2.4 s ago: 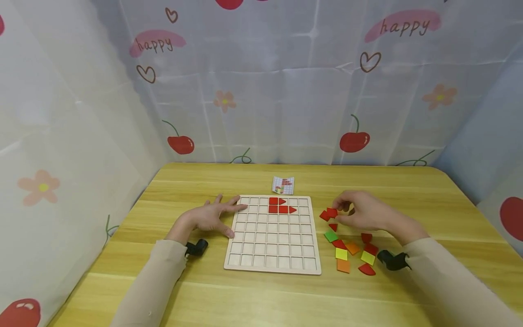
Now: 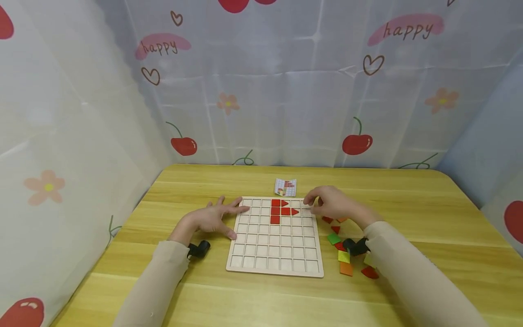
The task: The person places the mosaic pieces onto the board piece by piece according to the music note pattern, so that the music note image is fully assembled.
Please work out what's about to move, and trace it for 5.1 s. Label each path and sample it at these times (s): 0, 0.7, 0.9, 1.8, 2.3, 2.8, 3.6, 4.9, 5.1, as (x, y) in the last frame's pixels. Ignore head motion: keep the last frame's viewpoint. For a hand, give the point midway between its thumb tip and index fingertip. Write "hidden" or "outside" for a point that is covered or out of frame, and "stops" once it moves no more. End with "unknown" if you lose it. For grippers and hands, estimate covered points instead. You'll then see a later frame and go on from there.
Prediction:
red square tile: (327, 219) (327, 219) (326, 216) (307, 212) (289, 214) (286, 219) stops
right hand: (309, 208) (329, 218) (327, 218) (307, 213) (288, 216) (285, 220) (295, 215) (367, 247) (372, 252)

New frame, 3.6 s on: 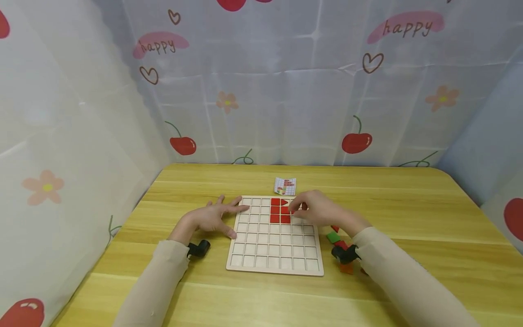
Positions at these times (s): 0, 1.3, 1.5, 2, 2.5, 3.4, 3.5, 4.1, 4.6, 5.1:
red square tile: hidden (372, 249) (373, 250) (374, 250) (373, 248) (339, 222) (333, 218) (307, 215) (297, 218) (295, 219)
right hand: (294, 214) (367, 246) (371, 251) (372, 253) (372, 249) (340, 224) (334, 221) (308, 216) (298, 219) (296, 219)

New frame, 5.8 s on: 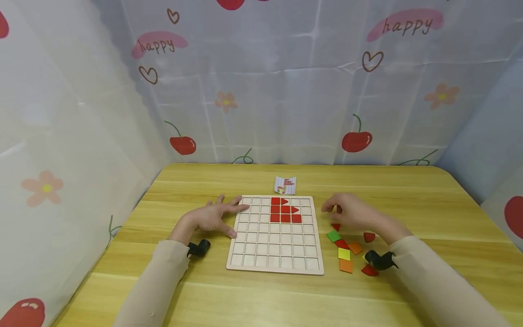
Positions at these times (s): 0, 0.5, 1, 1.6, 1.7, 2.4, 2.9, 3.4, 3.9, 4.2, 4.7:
red triangle tile: (336, 227) (337, 227) (339, 226) (320, 215) (317, 215) (307, 219) stops
right hand: (328, 215) (336, 230) (339, 227) (321, 216) (318, 216) (308, 219) (307, 219) (319, 214) (341, 228) (347, 242) (350, 250)

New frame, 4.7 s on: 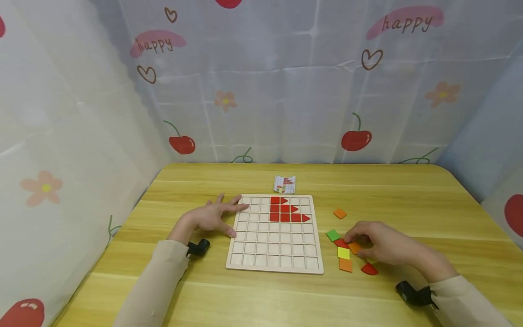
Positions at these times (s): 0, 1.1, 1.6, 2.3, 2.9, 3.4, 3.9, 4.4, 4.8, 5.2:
orange square tile: (355, 247) (356, 258) (348, 244) (318, 223) (291, 221) (276, 224) stops
right hand: (350, 250) (355, 259) (348, 245) (320, 226) (292, 224) (278, 225) (277, 227) (275, 229) (276, 228) (291, 221)

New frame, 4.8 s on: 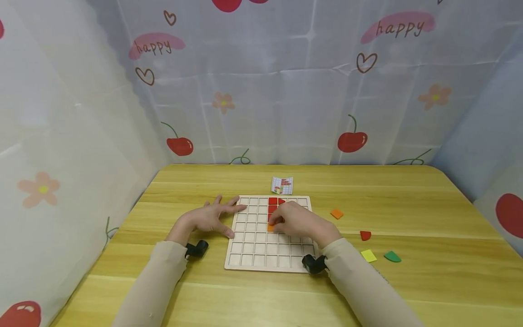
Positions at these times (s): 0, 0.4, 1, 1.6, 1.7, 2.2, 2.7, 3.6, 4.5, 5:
light green square tile: (330, 235) (330, 235) (330, 235) (330, 235) (330, 234) (335, 233) (335, 232) (309, 222) (275, 235) (272, 237)
right hand: (274, 228) (289, 221) (323, 228) (331, 232) (333, 232) (338, 234) (339, 232) (314, 225) (278, 237) (278, 238)

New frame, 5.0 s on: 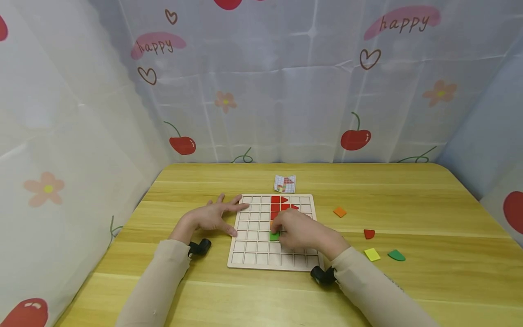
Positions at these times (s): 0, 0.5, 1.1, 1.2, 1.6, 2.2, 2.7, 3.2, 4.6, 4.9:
orange square tile: (340, 213) (340, 213) (340, 213) (340, 213) (340, 213) (340, 213) (340, 213) (340, 210) (287, 231) (280, 241)
right hand: (280, 237) (273, 237) (286, 227) (295, 220) (322, 205) (340, 210) (342, 214) (340, 211) (289, 233) (283, 242)

